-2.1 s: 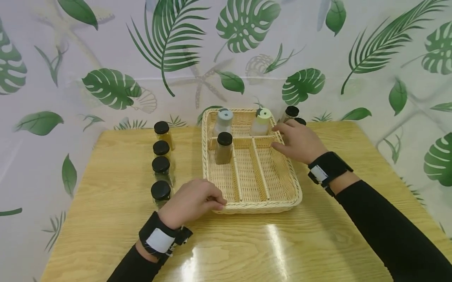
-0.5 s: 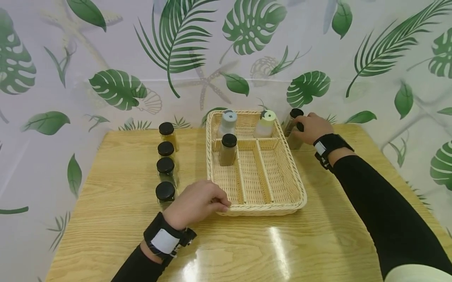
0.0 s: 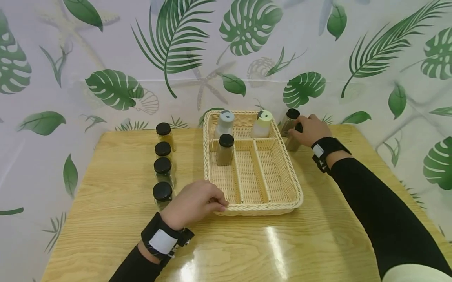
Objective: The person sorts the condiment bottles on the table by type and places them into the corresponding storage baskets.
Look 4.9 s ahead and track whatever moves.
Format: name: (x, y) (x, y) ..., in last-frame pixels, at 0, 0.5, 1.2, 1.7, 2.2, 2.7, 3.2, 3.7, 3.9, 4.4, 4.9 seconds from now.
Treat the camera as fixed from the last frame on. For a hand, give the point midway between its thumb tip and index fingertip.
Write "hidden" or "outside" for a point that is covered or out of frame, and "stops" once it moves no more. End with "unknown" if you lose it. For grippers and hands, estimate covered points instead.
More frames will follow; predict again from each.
black-lidded jar of brown spice: (294, 138) (295, 139) (299, 136) (291, 139) (266, 145) (246, 152) (234, 155) (224, 162) (223, 166) (225, 170) (227, 169)
right hand: (294, 130) (297, 129) (299, 127) (291, 130) (267, 136) (248, 142) (235, 146) (226, 153) (224, 156) (226, 160) (227, 162)

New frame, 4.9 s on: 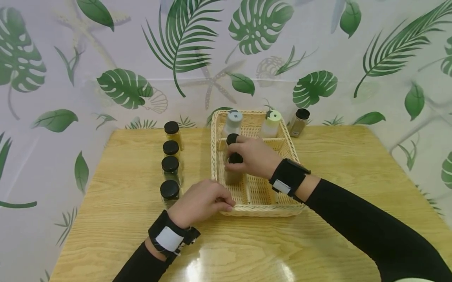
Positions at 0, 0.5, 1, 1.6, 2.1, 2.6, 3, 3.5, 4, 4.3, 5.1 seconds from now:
black-lidded jar of brown spice with small label: (299, 122) (299, 122) (299, 122) (294, 125) (293, 127) (295, 133) (300, 133) (308, 132) (295, 140) (281, 147) (250, 169)
right hand: (234, 162) (259, 135) (298, 117) (295, 118) (296, 118) (299, 122) (304, 123) (310, 120) (296, 127) (281, 134) (250, 156)

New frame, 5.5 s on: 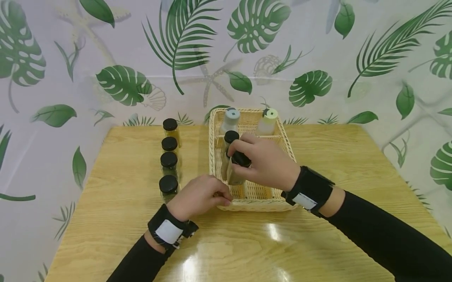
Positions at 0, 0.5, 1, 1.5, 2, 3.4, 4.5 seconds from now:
black-lidded jar of brown spice with small label: (238, 169) (233, 176) (233, 179) stops
left hand: (238, 198) (238, 198) (237, 199) (238, 198) (238, 198) (238, 198) (222, 194)
right hand: (239, 159) (234, 165) (234, 168) (233, 170) (235, 171) (253, 168) (293, 171)

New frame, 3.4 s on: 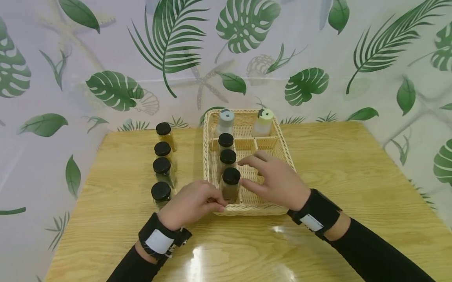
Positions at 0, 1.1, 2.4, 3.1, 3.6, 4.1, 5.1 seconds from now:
black-lidded jar of green herbs: (162, 197) (162, 197) (170, 199) (194, 171) (239, 148) (263, 138) (258, 137)
left hand: (232, 203) (215, 199) (190, 188) (211, 162) (254, 138) (280, 132) (275, 132)
right hand: (246, 171) (290, 173) (293, 173) stops

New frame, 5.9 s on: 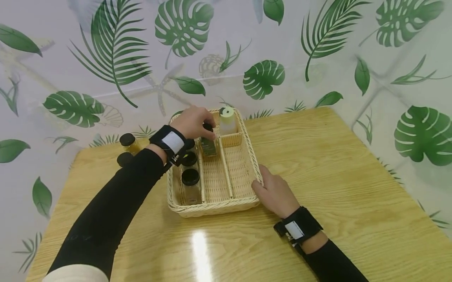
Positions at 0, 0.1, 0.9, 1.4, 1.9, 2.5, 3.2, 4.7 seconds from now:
left hand: (224, 135) (224, 135) (225, 139) (226, 140) (227, 140) (204, 137) (146, 152) (149, 174)

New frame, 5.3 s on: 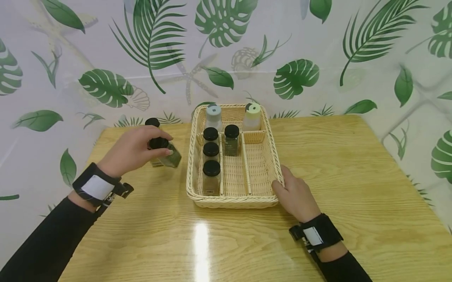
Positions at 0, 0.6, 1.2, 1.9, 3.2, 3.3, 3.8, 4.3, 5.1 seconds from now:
black-lidded jar of green herbs: (165, 153) (191, 138) (208, 134) (233, 141) (237, 169) (238, 173) (237, 180) stops
left hand: (184, 146) (207, 132) (223, 127) (246, 134) (251, 165) (252, 168) (252, 175) stops

